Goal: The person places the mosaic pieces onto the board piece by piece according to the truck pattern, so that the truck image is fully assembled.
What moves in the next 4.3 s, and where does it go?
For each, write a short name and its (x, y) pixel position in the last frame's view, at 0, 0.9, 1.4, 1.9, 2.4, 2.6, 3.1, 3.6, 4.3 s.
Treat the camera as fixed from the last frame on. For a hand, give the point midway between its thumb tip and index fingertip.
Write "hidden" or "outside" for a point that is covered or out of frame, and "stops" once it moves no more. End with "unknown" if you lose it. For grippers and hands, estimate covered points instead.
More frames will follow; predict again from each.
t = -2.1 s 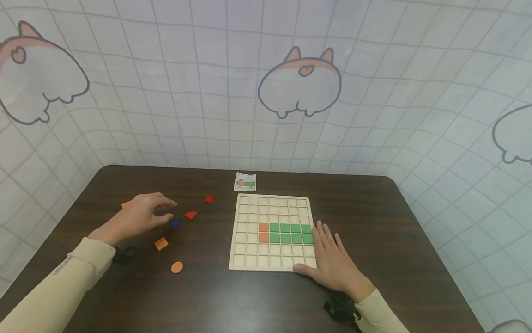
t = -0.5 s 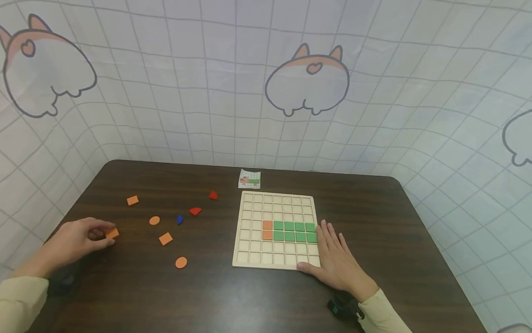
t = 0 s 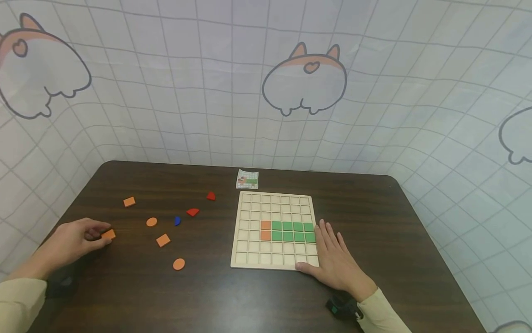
orange square tile: (108, 235) (118, 227) (141, 221) (172, 214) (197, 211) (203, 211) (221, 212) (236, 212) (249, 213)
left hand: (119, 232) (127, 226) (148, 220) (178, 215) (202, 212) (207, 212) (223, 213) (239, 211) (252, 213)

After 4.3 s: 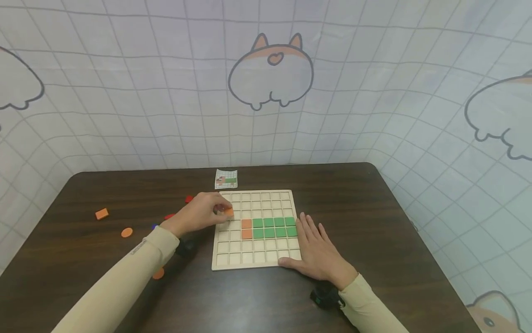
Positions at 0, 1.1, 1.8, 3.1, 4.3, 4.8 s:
orange square tile: (229, 213) (246, 213) stops
left hand: (232, 212) (248, 212) (250, 212) (211, 204) (193, 198) (194, 200)

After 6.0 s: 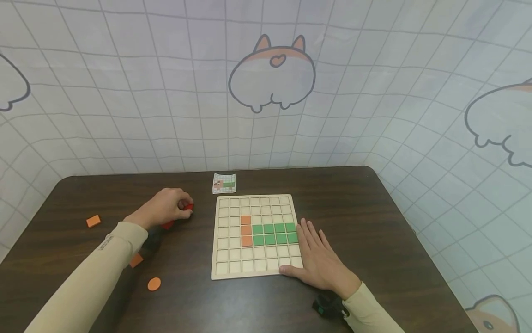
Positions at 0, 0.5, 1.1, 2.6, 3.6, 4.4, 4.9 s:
red quarter-circle tile: (190, 207) (190, 206) (198, 209) (231, 214) (235, 218) stops
left hand: (194, 206) (194, 205) (203, 209) (234, 216) (238, 219) (239, 218) (232, 215)

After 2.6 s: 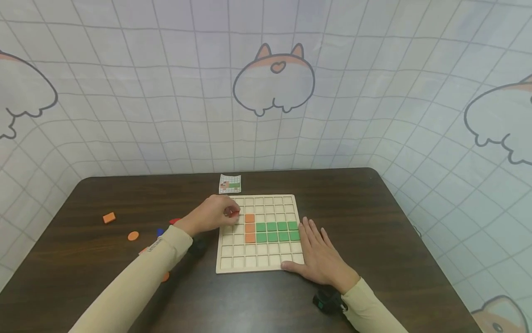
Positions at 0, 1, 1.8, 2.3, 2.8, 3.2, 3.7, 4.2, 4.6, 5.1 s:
left hand: (239, 214) (243, 217) (243, 216) (236, 213) (213, 211) (195, 212) (183, 217) (182, 219) (184, 219) (187, 220)

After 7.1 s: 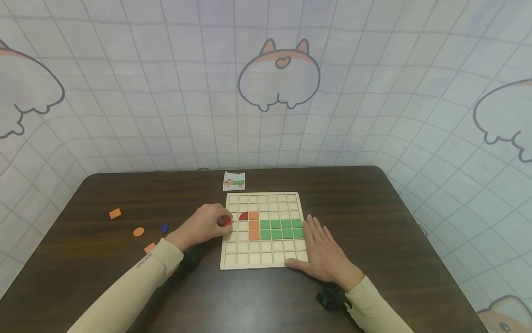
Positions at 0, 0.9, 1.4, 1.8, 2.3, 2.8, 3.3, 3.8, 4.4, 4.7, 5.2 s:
left hand: (232, 222) (238, 223) (239, 224) (236, 221) (220, 218) (198, 217) (172, 215) (166, 223) (169, 225) stops

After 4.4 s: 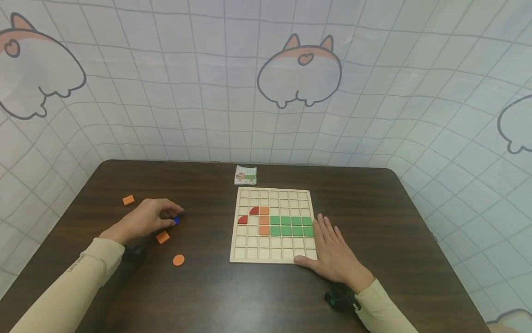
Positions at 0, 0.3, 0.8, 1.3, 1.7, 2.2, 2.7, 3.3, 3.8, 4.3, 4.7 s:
small blue tile: (176, 220) (177, 221) (178, 221) (184, 218) (193, 217) (204, 216) (217, 214) (234, 211) (250, 214) (255, 220) (255, 220)
left hand: (182, 216) (184, 218) (185, 218) (188, 216) (196, 216) (208, 217) (221, 214) (237, 210) (252, 214) (256, 219) (257, 219)

